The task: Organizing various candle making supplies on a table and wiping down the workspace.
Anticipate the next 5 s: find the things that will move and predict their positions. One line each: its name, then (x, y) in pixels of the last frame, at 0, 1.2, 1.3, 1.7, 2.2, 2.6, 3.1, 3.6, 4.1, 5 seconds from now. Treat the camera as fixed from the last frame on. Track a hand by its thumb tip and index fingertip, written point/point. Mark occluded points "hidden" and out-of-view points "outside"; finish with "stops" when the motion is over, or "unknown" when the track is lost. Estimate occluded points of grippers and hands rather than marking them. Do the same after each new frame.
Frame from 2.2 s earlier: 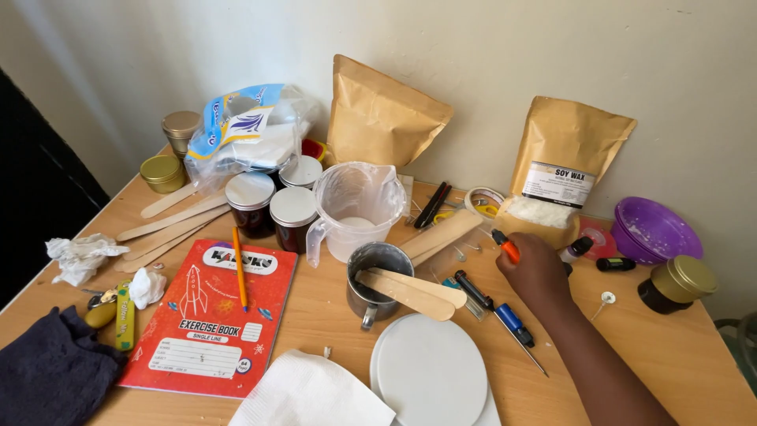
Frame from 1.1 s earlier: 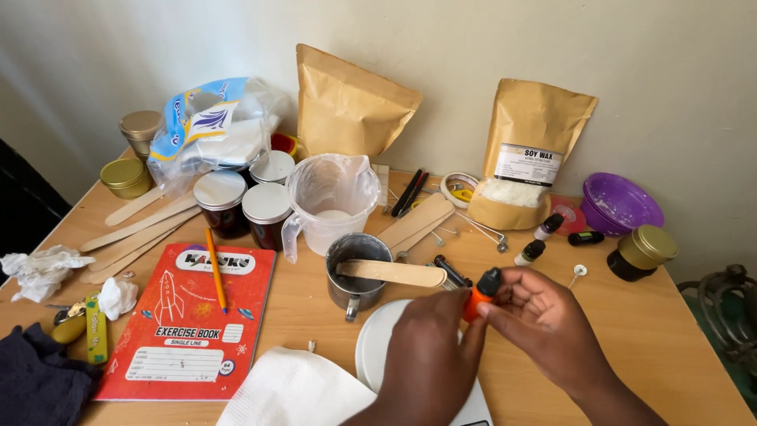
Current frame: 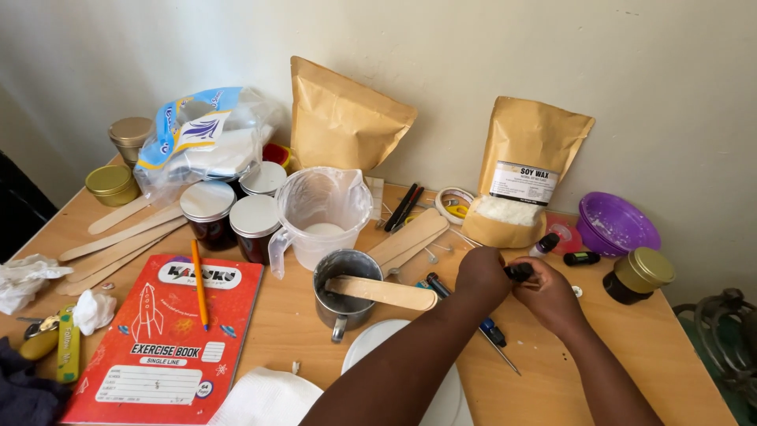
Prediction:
orange dropper bottle with black cap: (510, 272) (501, 269) (501, 267) (513, 273) (511, 276) (510, 278) (513, 277) (513, 280) (516, 274) (533, 271)
pale dropper bottle with black cap: (523, 272) (542, 274) stops
purple-labelled dropper bottle: (544, 245) (547, 259) (547, 261) (549, 265) (561, 265) stops
dark bottle with green label: (581, 258) (581, 258) (581, 258) (581, 258) (576, 260) (575, 242) (543, 241) (542, 246) (537, 260) (554, 263)
left hand: (503, 278)/(501, 270) (501, 282)/(496, 265) (499, 282)/(497, 267) (508, 284)/(513, 263) (505, 288)/(503, 267) (502, 288)/(508, 274) (508, 290)/(514, 273) (504, 295)/(505, 275) (511, 289)/(504, 271) (505, 291)/(505, 265)
right hand: (511, 284)/(516, 260) (543, 268)/(541, 249) (548, 275)/(542, 245) (539, 289)/(528, 257) (577, 270)/(570, 252) (577, 234)/(572, 230) (540, 244)/(540, 228) (554, 251)/(532, 243) (527, 258)/(520, 250) (532, 259)/(539, 257)

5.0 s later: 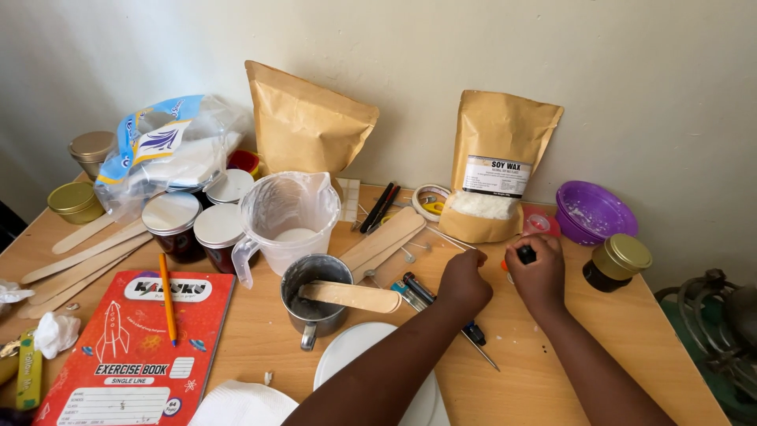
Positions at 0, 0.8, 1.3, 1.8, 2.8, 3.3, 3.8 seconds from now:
orange dropper bottle with black cap: (506, 263) (513, 249) stops
dark bottle with green label: (525, 253) (530, 236) stops
clear packet of wooden sticks: (383, 243) (383, 243) (375, 247) (396, 231) (429, 250) (391, 180) (382, 181)
left hand: (482, 284)/(482, 258) (467, 316)/(467, 313) (459, 369)/(452, 346) (472, 371)/(473, 347) (464, 273)/(453, 284) (470, 345)/(473, 334) unknown
right hand: (509, 250)/(516, 248) (528, 290)/(525, 296) (397, 263)/(371, 222) (420, 242)/(416, 230) (456, 254)/(451, 242) (423, 173)/(413, 174) (429, 170)/(413, 156)

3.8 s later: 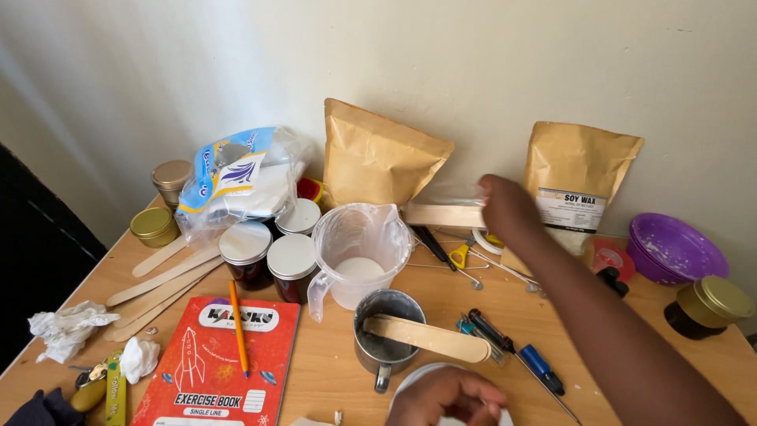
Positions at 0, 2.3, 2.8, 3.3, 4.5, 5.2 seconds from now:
clear packet of wooden sticks: (447, 214) (322, 358) (332, 365) (344, 373) (331, 375) (327, 371)
pair of black pens: (433, 246) (433, 246) (415, 227) (496, 255) (659, 345) (637, 307)
digital probe thermometer: (500, 340) (500, 340) (500, 340) (500, 340) (649, 348) hidden
right hand: (497, 204)/(479, 188) (454, 258)/(457, 246) (413, 240)/(434, 249) (484, 270)/(505, 288) (644, 358)/(631, 340) (627, 319)/(651, 311)

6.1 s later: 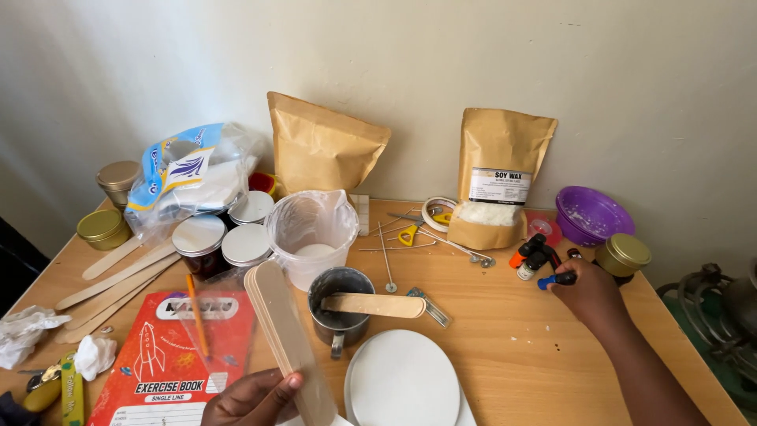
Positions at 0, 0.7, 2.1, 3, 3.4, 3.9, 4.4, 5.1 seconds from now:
blue dropper bottle: (556, 280) (537, 272) stops
clear packet of wooden sticks: (289, 346) (363, 291) (459, 226) (565, 306) (572, 277) (481, 307) (391, 185) (414, 148)
digital probe thermometer: (576, 256) (574, 256) (574, 272) stops
slim clear case with teal end: (431, 308) (431, 308) (563, 279) hidden hidden (609, 307) stops
bunch of candle wicks with metal tabs: (459, 247) (459, 247) (459, 247) (459, 247) (459, 247) (459, 247) (442, 246) (390, 250)
left hand: (299, 379)/(296, 372) (368, 330)/(364, 329) (470, 269)/(463, 274) (562, 337)/(561, 335) (520, 335)/(511, 343) (489, 362)/(474, 378) (390, 241)/(381, 225) (406, 193)/(403, 176)
right hand: (548, 286)/(556, 276) (544, 275)/(559, 260) (565, 281)/(566, 276) (607, 299)/(559, 298) (567, 282)/(557, 265) (491, 234)/(466, 233) (448, 258)/(457, 250) (394, 237)/(407, 240)

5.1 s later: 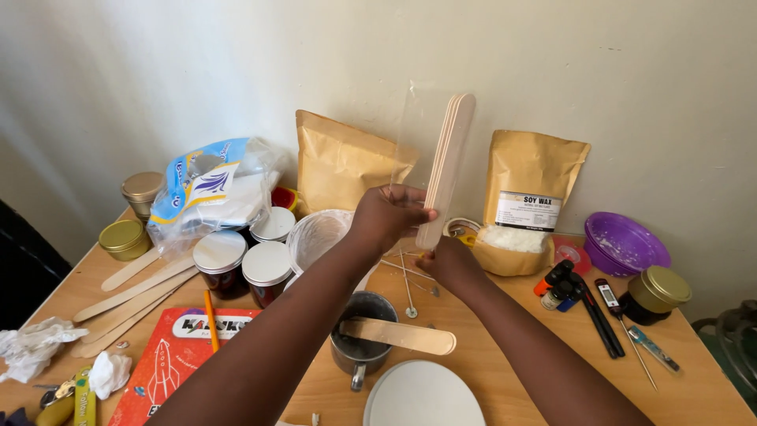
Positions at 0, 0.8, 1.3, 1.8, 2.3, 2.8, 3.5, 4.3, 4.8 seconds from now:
clear packet of wooden sticks: (441, 170) (427, 166) (438, 171) (445, 172) (450, 170) (455, 172) (456, 169) (485, 155) (486, 156)
bunch of candle wicks with metal tabs: (410, 272) (398, 267) (425, 283) (419, 276) (407, 264) (451, 279) hidden hidden (511, 294)
left hand: (431, 217)/(429, 198) (414, 217)/(409, 198) (418, 219)/(418, 199) (425, 222)/(424, 202) (429, 222)/(426, 201) (433, 223)/(429, 204) (437, 221)/(435, 201) (462, 216)/(458, 191) (462, 220)/(459, 193)
right hand: (415, 259)/(428, 263) (408, 271)/(419, 273) (406, 260)/(417, 259) (420, 265)/(428, 252) (416, 272)/(423, 265) (429, 279)/(428, 277) (440, 240)/(437, 238) (449, 220)/(446, 217) (473, 214)/(474, 213)

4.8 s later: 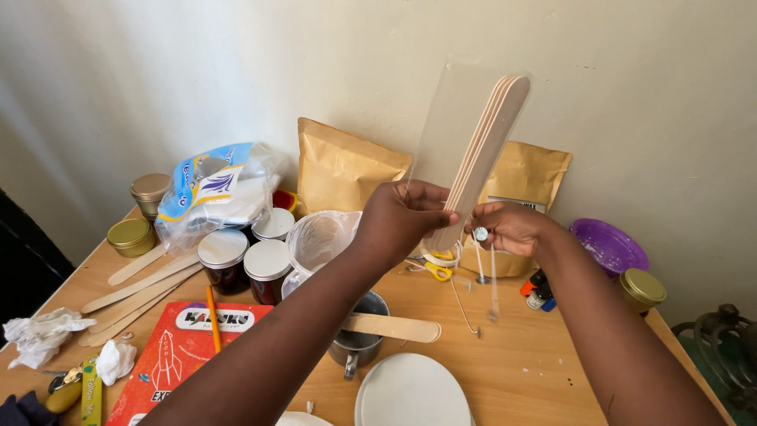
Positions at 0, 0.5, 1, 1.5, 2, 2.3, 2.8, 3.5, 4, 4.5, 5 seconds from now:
clear packet of wooden sticks: (475, 162) (482, 170) (483, 174) (473, 179) (483, 182) (486, 181) (476, 181) (473, 181) (466, 173) (444, 166) (440, 166)
bunch of candle wicks with metal tabs: (483, 260) (474, 305) (459, 302) stops
left hand: (454, 220)/(451, 196) (452, 228)/(451, 205) (461, 229)/(454, 210) (449, 232)/(446, 211) (456, 233)/(455, 212) (459, 236)/(459, 214) (452, 235)/(449, 215) (446, 233)/(445, 212) (437, 228)/(436, 207) (421, 222)/(418, 200) (421, 224)/(420, 203)
right hand: (465, 218)/(466, 217) (462, 273)/(469, 278) (516, 335)/(519, 334) (448, 290)/(457, 289) (500, 267)/(504, 256) (474, 289)/(474, 287) (444, 291)/(450, 297) (446, 290)/(442, 283) (497, 265)/(496, 258) (414, 241)/(413, 246) (414, 248)/(420, 251)

